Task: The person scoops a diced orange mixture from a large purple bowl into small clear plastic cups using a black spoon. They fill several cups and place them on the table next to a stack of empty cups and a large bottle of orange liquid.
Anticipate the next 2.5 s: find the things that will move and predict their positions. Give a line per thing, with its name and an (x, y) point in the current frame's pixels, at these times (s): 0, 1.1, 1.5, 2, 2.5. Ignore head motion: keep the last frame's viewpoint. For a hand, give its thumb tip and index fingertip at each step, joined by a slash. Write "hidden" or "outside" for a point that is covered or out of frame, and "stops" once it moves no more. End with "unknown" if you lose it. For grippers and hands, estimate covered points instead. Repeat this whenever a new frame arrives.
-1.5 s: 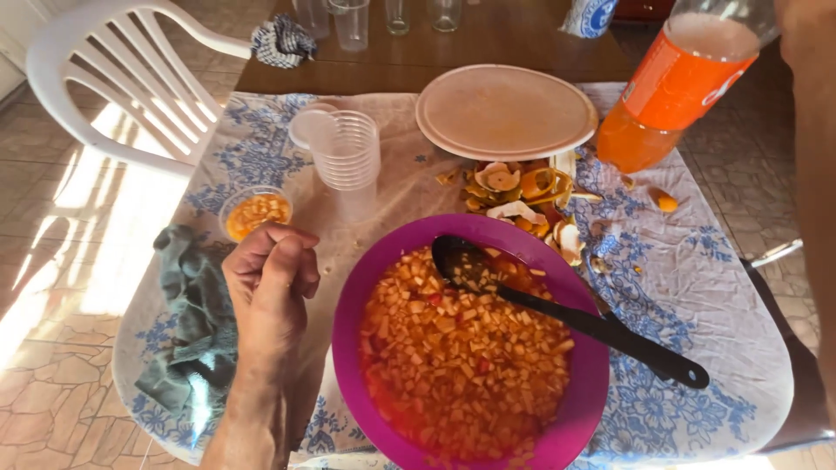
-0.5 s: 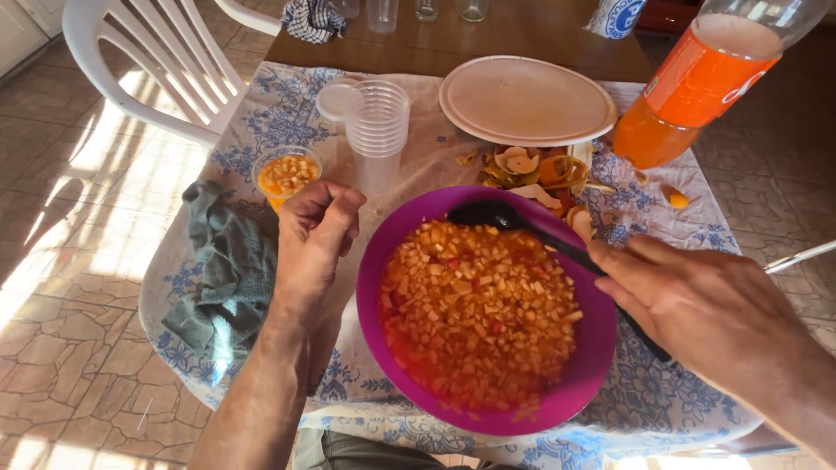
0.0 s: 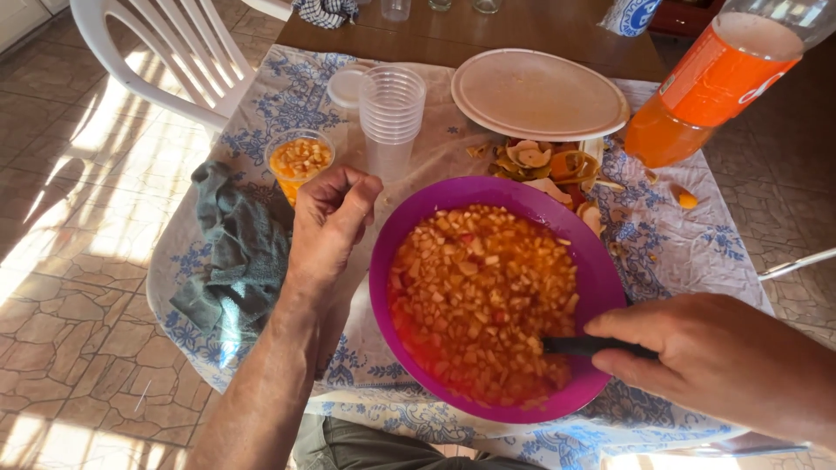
black serving spoon: (581, 346) (577, 338) (551, 266) (566, 286) (576, 303)
left hand: (375, 179)/(373, 204) (358, 174)/(358, 195) (345, 168)/(352, 185) (367, 145)/(362, 138) (373, 101)/(388, 99)
right hand: (599, 366)/(583, 328) (604, 353)/(576, 335) (624, 318)/(599, 274) (595, 315)/(577, 281) (590, 333)/(584, 297)

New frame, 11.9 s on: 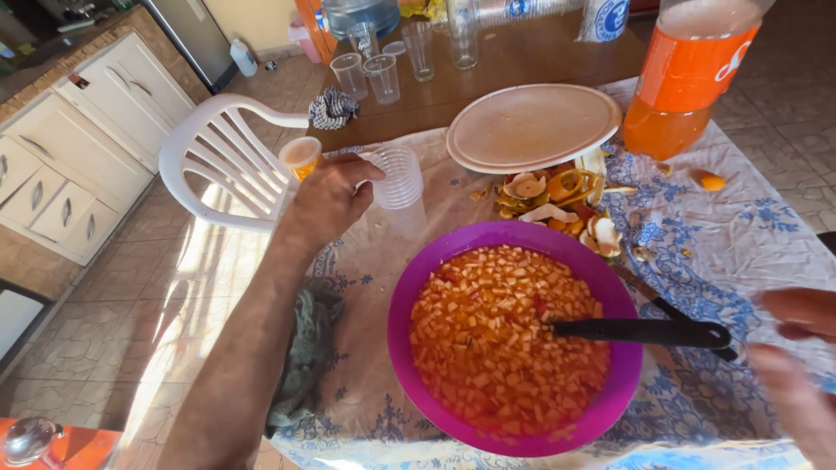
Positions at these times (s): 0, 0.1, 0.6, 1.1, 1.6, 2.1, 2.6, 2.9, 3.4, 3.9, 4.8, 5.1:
black serving spoon: (624, 330) (624, 330) (577, 339) (563, 319) (574, 314) (619, 283) (646, 242) (533, 283) (660, 204) (578, 322) (707, 275) (588, 250)
clear plastic cup: (396, 171) (396, 171) (395, 177) (352, 135) (348, 273) (412, 296) (454, 305) (463, 315) (452, 308) (421, 300) (442, 311) (455, 317)
left hand: (372, 188)/(384, 173) (369, 185)/(385, 176) (375, 195)/(381, 191) (341, 168)/(321, 170) (351, 304)/(301, 221) (429, 331)/(389, 229) (483, 348)/(447, 232) (487, 356)/(449, 242) (472, 351)/(429, 243) (443, 343)/(389, 244) (468, 341)/(424, 240) (483, 358)/(442, 247)

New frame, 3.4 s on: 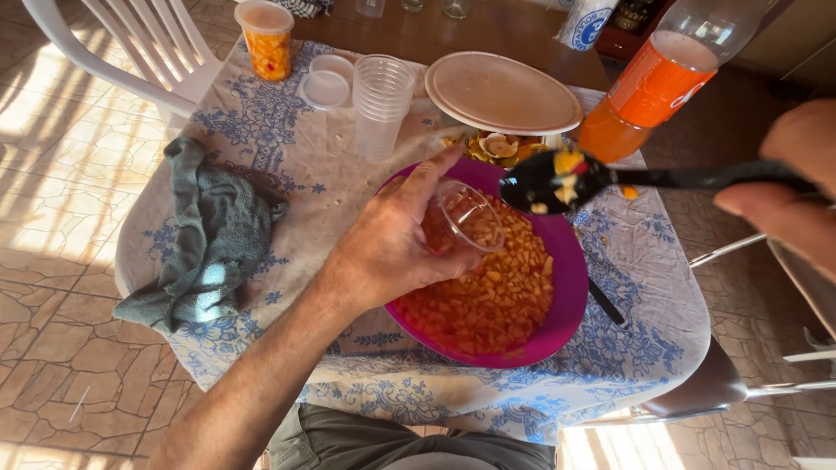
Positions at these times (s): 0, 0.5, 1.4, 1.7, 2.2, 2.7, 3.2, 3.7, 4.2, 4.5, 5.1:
black serving spoon: (647, 178) (540, 268) (654, 246) (585, 200) (576, 191) (675, 170) (548, 255) (543, 261) (601, 251) (651, 219) (567, 163)
clear plastic cup: (462, 219) (449, 198) (446, 222) (464, 229) (459, 220) (448, 212) (448, 212) (443, 201) (441, 200) (445, 208) (452, 207)
left hand: (477, 263)/(459, 147) (461, 246)/(436, 127) (463, 257)/(458, 140) (477, 275)/(485, 149) (480, 268)/(459, 146) (470, 255)/(431, 136) (468, 255)/(428, 136) (466, 246)/(410, 124) (464, 241)/(409, 121) (467, 251)/(423, 126) (470, 253)/(430, 130)
right hand: (703, 197)/(761, 183) (577, 281)/(600, 264) (713, 244)/(724, 247) (626, 198)/(665, 193) (618, 210)/(683, 170) (746, 180)/(782, 173) (571, 264)/(607, 257) (570, 269)/(578, 271) (656, 254)/(668, 254) (717, 207)/(728, 210) (626, 168)/(663, 131)

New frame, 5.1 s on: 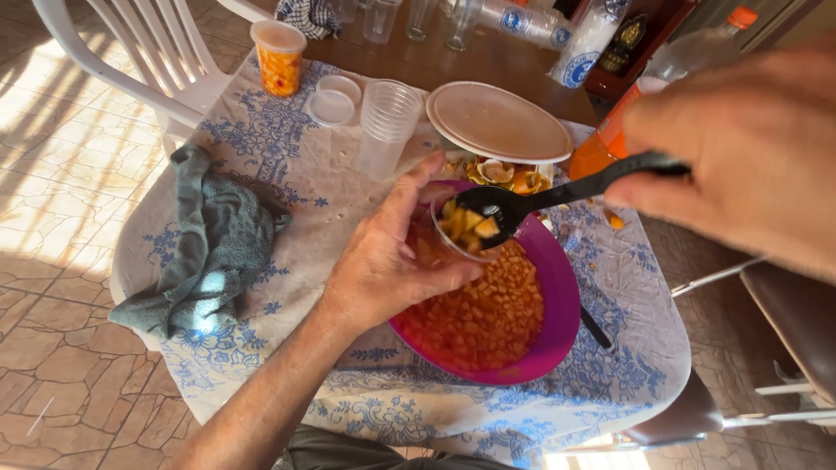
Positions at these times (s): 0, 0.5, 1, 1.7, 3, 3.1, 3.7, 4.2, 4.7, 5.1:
black serving spoon: (564, 193) (612, 215) (551, 301) (591, 277) (623, 158) (651, 179) (549, 287) (575, 288) (635, 212) (533, 181)
clear plastic cup: (460, 227) (452, 225) (449, 225) (442, 218) (449, 223) (448, 223) (448, 221) (444, 218) (448, 226) (450, 227)
left hand: (475, 272)/(444, 154) (471, 266)/(435, 153) (469, 267)/(429, 153) (461, 259)/(415, 146) (468, 267)/(430, 147) (467, 267)/(429, 145) (463, 261)/(423, 145) (462, 257)/(419, 142) (462, 267)/(429, 146) (464, 269)/(430, 148)
right hand: (621, 201)/(656, 170) (655, 226)/(711, 220) (574, 313)/(596, 301) (647, 281)/(654, 287) (669, 170)/(741, 152) (712, 181)/(764, 179) (574, 302)/(596, 287) (621, 287)/(635, 295) (700, 203)/(715, 203) (583, 182)/(662, 156)

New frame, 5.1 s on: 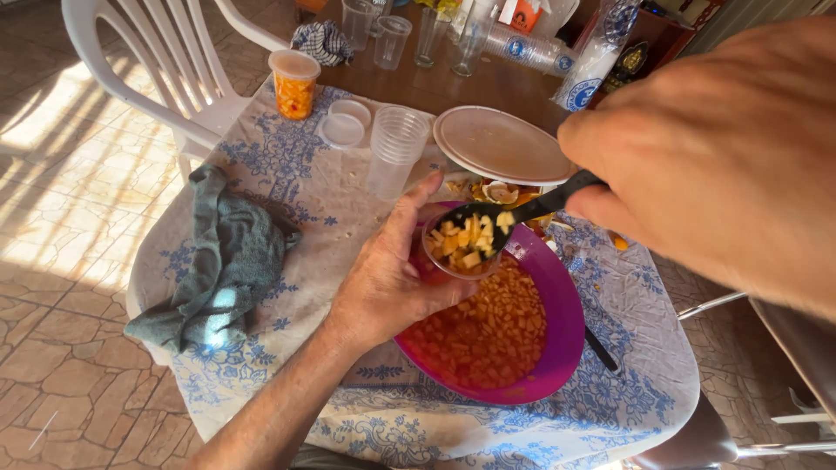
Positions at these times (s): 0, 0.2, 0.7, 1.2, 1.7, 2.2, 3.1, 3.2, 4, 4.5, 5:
black serving spoon: (538, 206) (544, 205) (549, 268) (552, 312) (604, 293) (607, 213) (546, 208) (547, 189) (541, 246) (521, 271) (512, 276)
left hand: (470, 290)/(439, 174) (473, 291)/(441, 178) (469, 291)/(432, 172) (468, 286)/(428, 171) (467, 290)/(430, 176) (474, 295)/(440, 177) (474, 294)/(440, 178) (473, 293)/(439, 178) (467, 294)/(418, 173) stops
right hand: (586, 209)/(661, 185) (611, 217)/(666, 184) unknown

